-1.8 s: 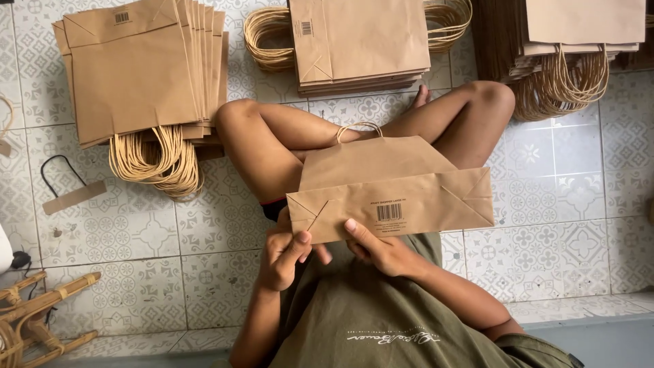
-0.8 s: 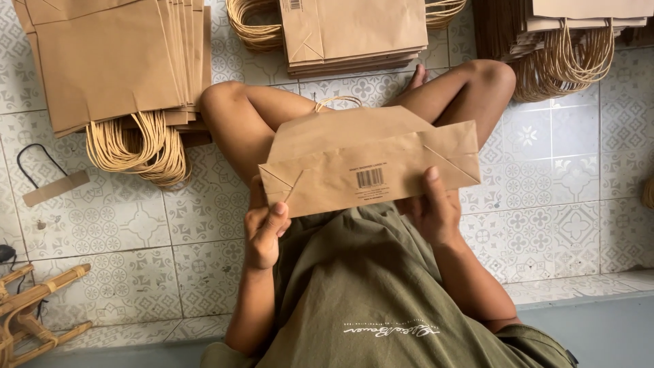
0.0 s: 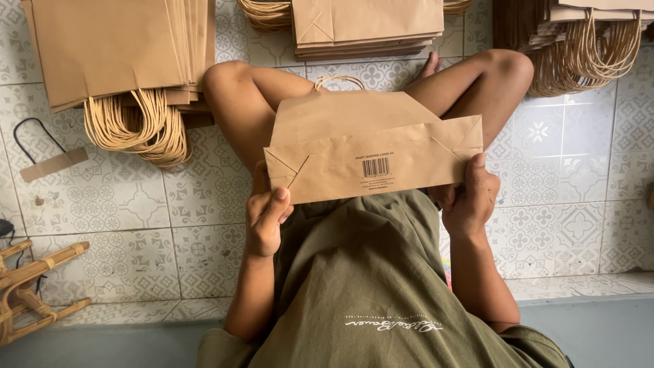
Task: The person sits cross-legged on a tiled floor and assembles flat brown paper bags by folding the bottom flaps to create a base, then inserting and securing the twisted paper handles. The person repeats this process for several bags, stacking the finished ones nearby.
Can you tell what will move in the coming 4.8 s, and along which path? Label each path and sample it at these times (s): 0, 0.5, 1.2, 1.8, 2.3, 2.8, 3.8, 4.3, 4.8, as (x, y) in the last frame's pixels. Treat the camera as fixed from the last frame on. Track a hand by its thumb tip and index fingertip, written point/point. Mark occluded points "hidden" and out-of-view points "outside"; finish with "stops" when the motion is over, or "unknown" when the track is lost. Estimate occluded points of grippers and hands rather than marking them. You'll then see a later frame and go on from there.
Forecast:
brown paper bag with twisted handles: (368, 141) (360, 137) (350, 145) (347, 156) (354, 153) (346, 156) (344, 160) (341, 165) (356, 162)
left hand: (283, 187)/(284, 215) (286, 204)/(285, 237) (260, 169)/(285, 171) (268, 175)/(268, 207) (280, 168)/(274, 210) (274, 175)/(267, 216) (263, 179)/(259, 214) (254, 182)/(252, 213) (257, 208)/(293, 215)
right hand: (488, 156)/(450, 203) (491, 163)/(449, 203) (465, 173)/(443, 215) (502, 178)/(506, 201) (310, 183)/(344, 172) (372, 184)/(395, 180) (439, 194)/(460, 195) (454, 195)/(475, 200) (428, 121)/(422, 123)

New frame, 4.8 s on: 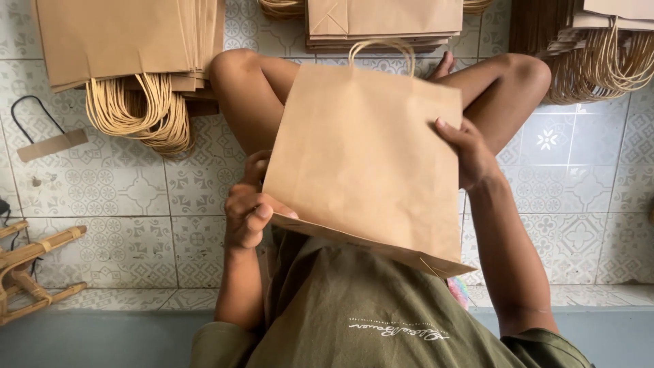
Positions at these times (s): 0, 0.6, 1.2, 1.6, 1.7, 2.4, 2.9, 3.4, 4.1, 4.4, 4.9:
brown paper bag with twisted handles: (366, 164) (374, 134) (370, 147) (373, 148) (370, 146) (379, 156) (378, 157) (383, 160) (369, 148) (372, 150) (381, 138)
left hand: (266, 211)/(301, 217) (296, 148)/(288, 141) (335, 152)/(327, 136) (325, 140)/(327, 143) (322, 140)/(328, 144) (318, 152)/(326, 173) (341, 165)/(375, 168) (343, 223)/(351, 224) (351, 205)/(375, 185) (359, 213)/(362, 211) (357, 220)/(383, 197)
right hand: (440, 123)/(433, 124) (434, 142)/(431, 133) (439, 170)/(428, 150) (439, 163)/(418, 151) (447, 168)/(418, 147) (434, 145)/(427, 144) (406, 140)/(413, 135) (428, 83)/(424, 79) (429, 132)/(419, 107) (400, 79)/(396, 61) (443, 99)/(432, 82)

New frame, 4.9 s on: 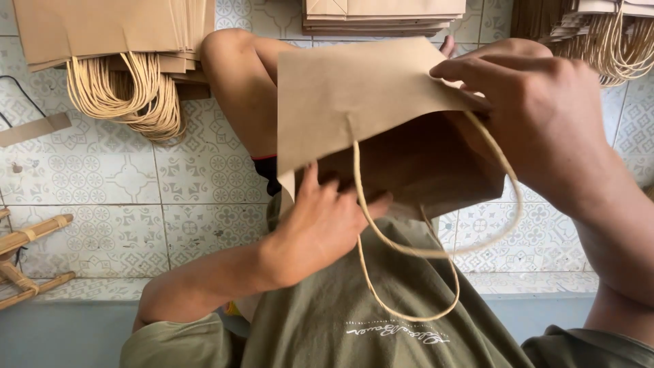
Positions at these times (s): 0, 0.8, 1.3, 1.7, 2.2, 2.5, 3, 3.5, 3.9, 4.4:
brown paper bag with twisted handles: (386, 128) (377, 126) (352, 130) (353, 129) (377, 122) (381, 122) (377, 104) (374, 104) (372, 97) (366, 113)
left hand: (359, 213)/(385, 190) (304, 185)/(307, 173) (297, 188)/(315, 167) (309, 177)/(305, 170) (305, 191)/(317, 170) (293, 170)/(313, 166) (305, 181)/(259, 136) (295, 126)/(276, 88) (272, 94)/(229, 73) (308, 103)/(295, 75)
right hand: (455, 87)/(444, 69) (498, 70)/(501, 51) (480, 170)/(495, 156) (450, 209)/(447, 166) (486, 160)/(504, 139) (491, 154)/(507, 144) (443, 157)/(509, 111) (427, 129)/(450, 84) (433, 97)/(447, 62) (409, 104)/(406, 89)

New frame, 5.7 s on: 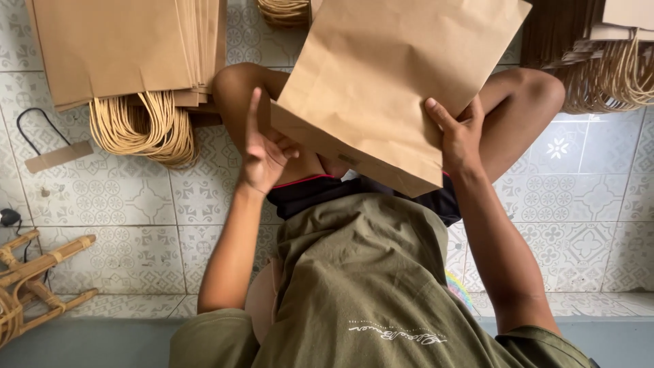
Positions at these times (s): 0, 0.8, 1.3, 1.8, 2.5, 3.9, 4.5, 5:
brown paper bag with twisted handles: (393, 87) (370, 75) (329, 100) (336, 71) outside outside stops
brown paper bag with twisted handles: (112, 41) (112, 41) (112, 41) (112, 41) (112, 41) (164, 32) (176, 36) outside
left hand: (255, 153)/(257, 85) (327, 133)/(309, 115) (283, 139)/(246, 102) (284, 78)/(269, 68) outside (180, 122)/(151, 110) (171, 134)/(162, 129) (145, 102)/(142, 105)
right hand: (427, 102)/(446, 90) (370, 152)/(392, 118) (474, 92)/(483, 56) (513, 37)/(508, 41) outside outside outside outside

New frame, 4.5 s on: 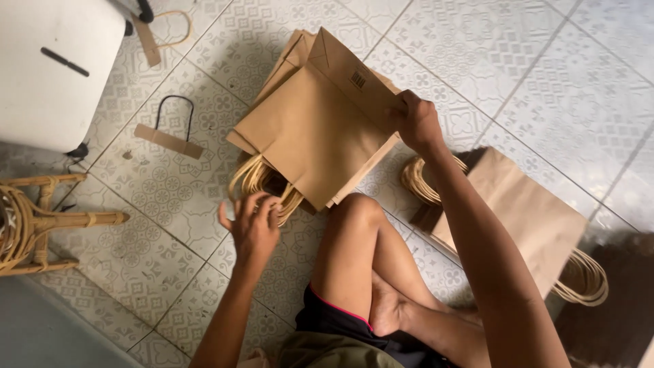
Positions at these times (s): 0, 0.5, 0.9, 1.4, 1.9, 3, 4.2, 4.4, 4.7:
brown paper bag with twisted handles: (319, 118) (483, 166) outside outside (474, 358) (438, 334) (445, 339) (451, 352) (443, 361)
left hand: (276, 207)/(275, 201) (323, 238)/(320, 239) outside outside outside outside outside outside outside
right hand: (389, 114)/(395, 106) (555, 327)/(560, 300) outside outside outside outside outside outside outside

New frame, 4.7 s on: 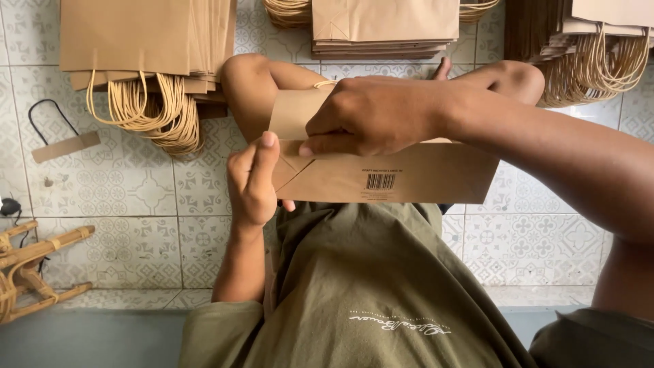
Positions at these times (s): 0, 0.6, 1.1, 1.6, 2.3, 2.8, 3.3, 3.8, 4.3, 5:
brown paper bag with twisted handles: (373, 148) (373, 151) (355, 147) (357, 146) (365, 135) (367, 87) (381, 99) (374, 116) (374, 118) (372, 124)
left hand: (268, 138)/(288, 172) (273, 139)/(282, 177) (238, 132)/(256, 169) (242, 131)/(259, 168) (249, 149)/(273, 168) (290, 185)/(300, 174) (322, 132)/(306, 108) (341, 131)/(335, 105) (336, 133)/(325, 111) (311, 120)/(321, 133)
right hand: (306, 152)/(351, 155) (375, 160)/(406, 157) (434, 155)/(444, 154) (472, 154)/(473, 151) (497, 90)/(481, 137) (442, 102)/(446, 69) (420, 108)/(428, 99) (413, 125)/(439, 70) (444, 119)/(423, 102) (417, 114)/(417, 107)

